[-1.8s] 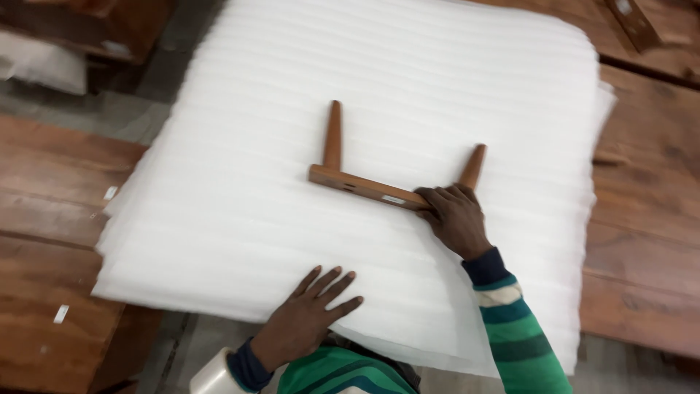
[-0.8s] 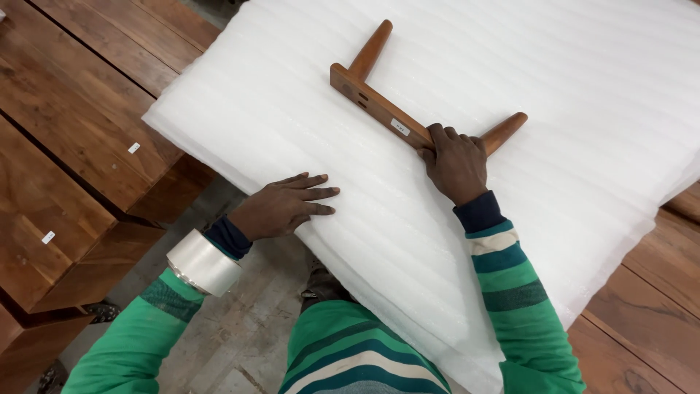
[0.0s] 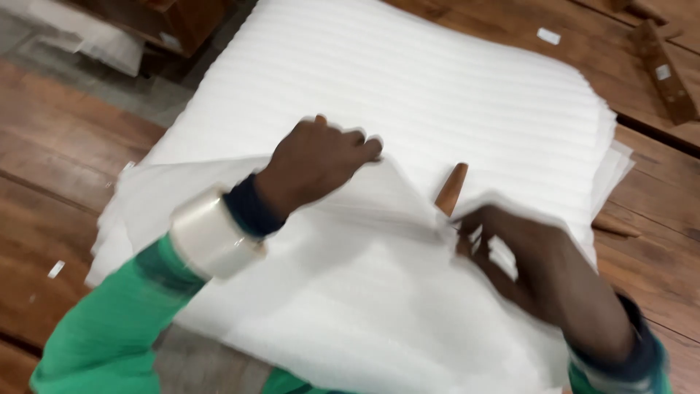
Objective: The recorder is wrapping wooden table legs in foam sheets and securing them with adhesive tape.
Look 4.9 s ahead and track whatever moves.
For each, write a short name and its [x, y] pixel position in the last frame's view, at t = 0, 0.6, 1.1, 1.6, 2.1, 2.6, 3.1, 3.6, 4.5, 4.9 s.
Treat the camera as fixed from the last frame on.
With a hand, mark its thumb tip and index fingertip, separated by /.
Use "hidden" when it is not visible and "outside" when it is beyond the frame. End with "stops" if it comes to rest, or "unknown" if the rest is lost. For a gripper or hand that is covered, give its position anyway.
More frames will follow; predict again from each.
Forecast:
wooden leg assembly: hidden outside outside outside outside [413, 101] [388, 105] [398, 109] [389, 121] [389, 125]
white foam sheet: [350, 241] [365, 165] [383, 170] [375, 188] [389, 185] [381, 165] [381, 165] [381, 165] [381, 165] [378, 172]
roll of clear tape: [215, 234] [265, 164] [263, 183] [260, 203] [258, 221] [243, 189] [228, 180] [229, 180] [219, 185] [218, 187]
left hand: [369, 157]/[364, 147] [374, 150]/[382, 121] [313, 203]/[329, 172] [311, 206]/[301, 170] [334, 169]/[314, 139] [309, 137]/[313, 124] [310, 117]/[307, 111] [318, 126]/[312, 118] [310, 132]/[306, 122] [309, 137]/[305, 123]
right hand: [453, 264]/[445, 236] [374, 208]/[384, 180] outside outside outside [449, 129]/[462, 120] [479, 144]/[482, 136] [452, 189]/[483, 165] [494, 177]/[510, 149] [590, 143]/[633, 140]

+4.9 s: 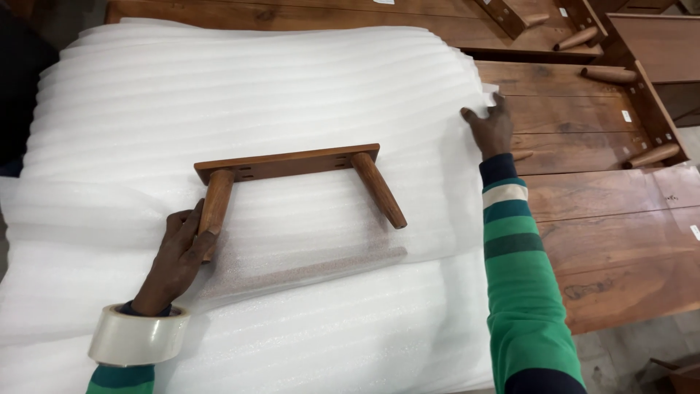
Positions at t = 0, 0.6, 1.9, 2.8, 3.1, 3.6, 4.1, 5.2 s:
wooden leg assembly: [288, 163] [289, 163] [298, 200] stops
white foam sheet: [301, 213] [298, 208] [303, 218] [292, 202] [296, 197] [314, 195] [308, 212] [291, 211]
roll of clear tape: [138, 336] [142, 331] [208, 389] outside [285, 388] [291, 373] outside [208, 390]
left hand: [213, 227]/[200, 207] [215, 226]/[201, 204] [315, 308]/[304, 315] [326, 279]/[304, 253] [304, 253]/[299, 260] [269, 245]/[265, 240] [149, 275]/[157, 270] [149, 264]/[132, 265]
right hand: [464, 110]/[492, 95] [460, 95]/[484, 82] unknown

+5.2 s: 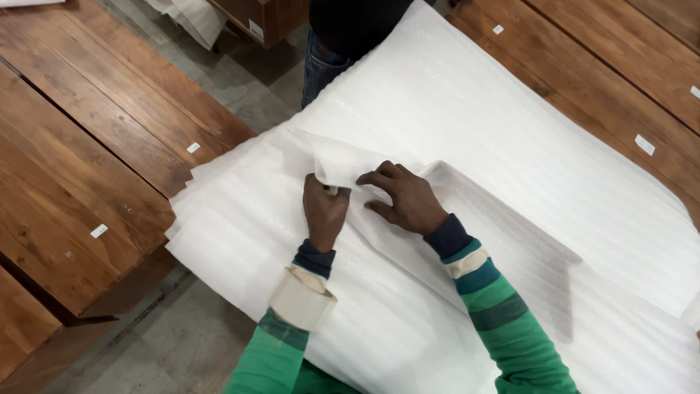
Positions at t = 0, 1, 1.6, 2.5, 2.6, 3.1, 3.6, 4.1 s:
white foam sheet: [470, 235] [489, 258] [503, 260] [482, 264] [480, 264] [481, 264] [481, 264] [483, 253]
roll of clear tape: [303, 299] [368, 329] [370, 230] [467, 211] [459, 215] [444, 210] [484, 227] [485, 225]
left hand: [349, 186]/[337, 177] [454, 250]/[466, 230] [497, 126]/[492, 128] [440, 282]/[438, 250] [440, 278]/[436, 255] [431, 202]/[417, 215] [392, 198]/[383, 213] [452, 239]/[442, 191]
right hand: [366, 207]/[359, 181] [547, 225]/[568, 208] [433, 233]/[437, 207] [468, 218]/[482, 185] [448, 228]/[462, 191] [429, 228]/[442, 189] [475, 243]/[481, 206] [481, 240]/[488, 209]

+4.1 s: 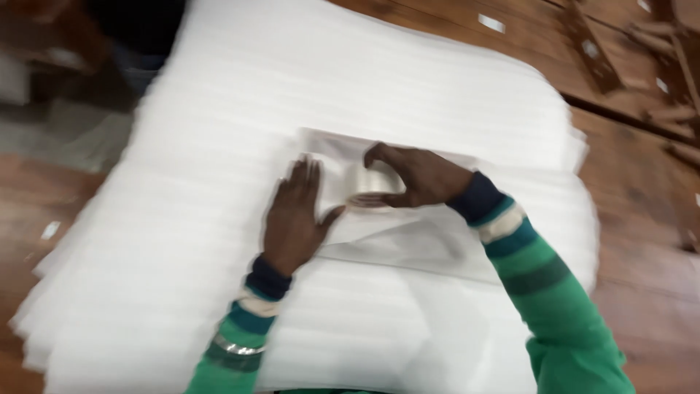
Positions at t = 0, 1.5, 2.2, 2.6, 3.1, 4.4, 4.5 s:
white foam sheet: [383, 213] [429, 205] [395, 202] [385, 203] [395, 206] stops
roll of clear tape: [372, 186] [421, 206] [421, 206] [421, 206] [421, 206] [451, 164] [465, 170]
left hand: [352, 210]/[324, 164] [476, 260]/[511, 223] [499, 266]/[509, 254] [483, 257]/[480, 259] [484, 248]/[494, 228] [497, 233]/[469, 208] [488, 228]/[470, 207]
right hand: [376, 201]/[372, 166] [479, 188]/[481, 161] [499, 239]/[494, 231] [497, 203]/[495, 180] [542, 261]/[548, 225] [487, 164]/[465, 162] [507, 170]/[486, 164]

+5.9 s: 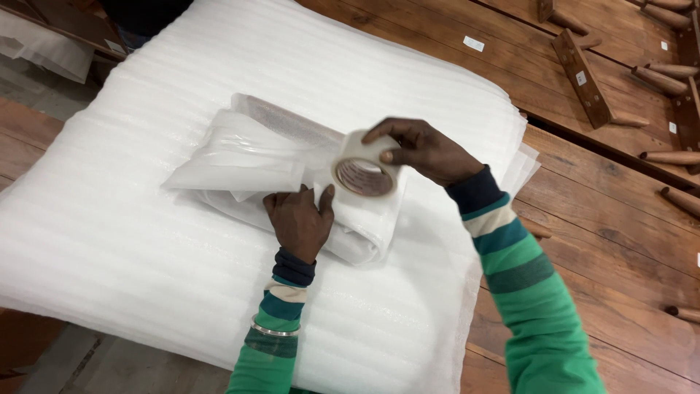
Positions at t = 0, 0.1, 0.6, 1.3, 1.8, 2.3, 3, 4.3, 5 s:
white foam sheet: [290, 175] [289, 175] [301, 176] [305, 164] [313, 181] [300, 174] [308, 186] [313, 190] [411, 206]
roll of clear tape: [366, 165] [386, 182] [429, 216] [429, 215] [433, 217] [434, 217] [452, 246] hidden hidden
left hand: [334, 191]/[315, 201] [326, 188]/[304, 191] [313, 193]/[299, 189] [409, 234]/[390, 177] [254, 158]/[210, 133] [363, 183]/[363, 171] [440, 217]/[433, 215] [273, 141]/[256, 108] [307, 161]/[320, 146]
right hand: [382, 158]/[368, 147] [392, 177]/[379, 166] [410, 211]/[407, 209] [403, 212]/[406, 208] [403, 213]/[407, 209] [410, 217]/[410, 209] [438, 223]/[444, 218] [414, 258]/[445, 242] [527, 263]/[548, 246]

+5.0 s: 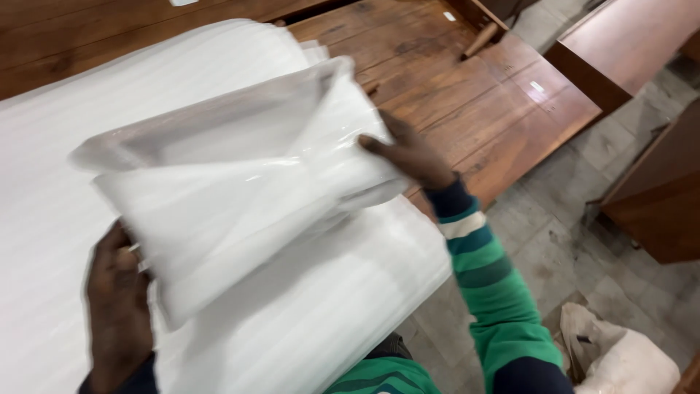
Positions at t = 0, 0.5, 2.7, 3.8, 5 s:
white foam sheet: [252, 186] [482, 138] [460, 155] stops
roll of clear tape: hidden [341, 216] [341, 216] [347, 203] [350, 183]
wooden leg assembly: [372, 90] [372, 90] [143, 153] [131, 167] [131, 167]
wooden leg assembly: [479, 13] [479, 13] [428, 45] [189, 331] [159, 323]
left hand: [130, 247]/[136, 221] [451, 148]/[414, 138] [95, 244]/[103, 212] [149, 385]/[112, 385] outside/[285, 390]
right hand: [360, 137]/[365, 112] [543, 104]/[539, 110] [468, 70]/[460, 72] [351, 228]/[353, 213] [222, 285]/[218, 268]

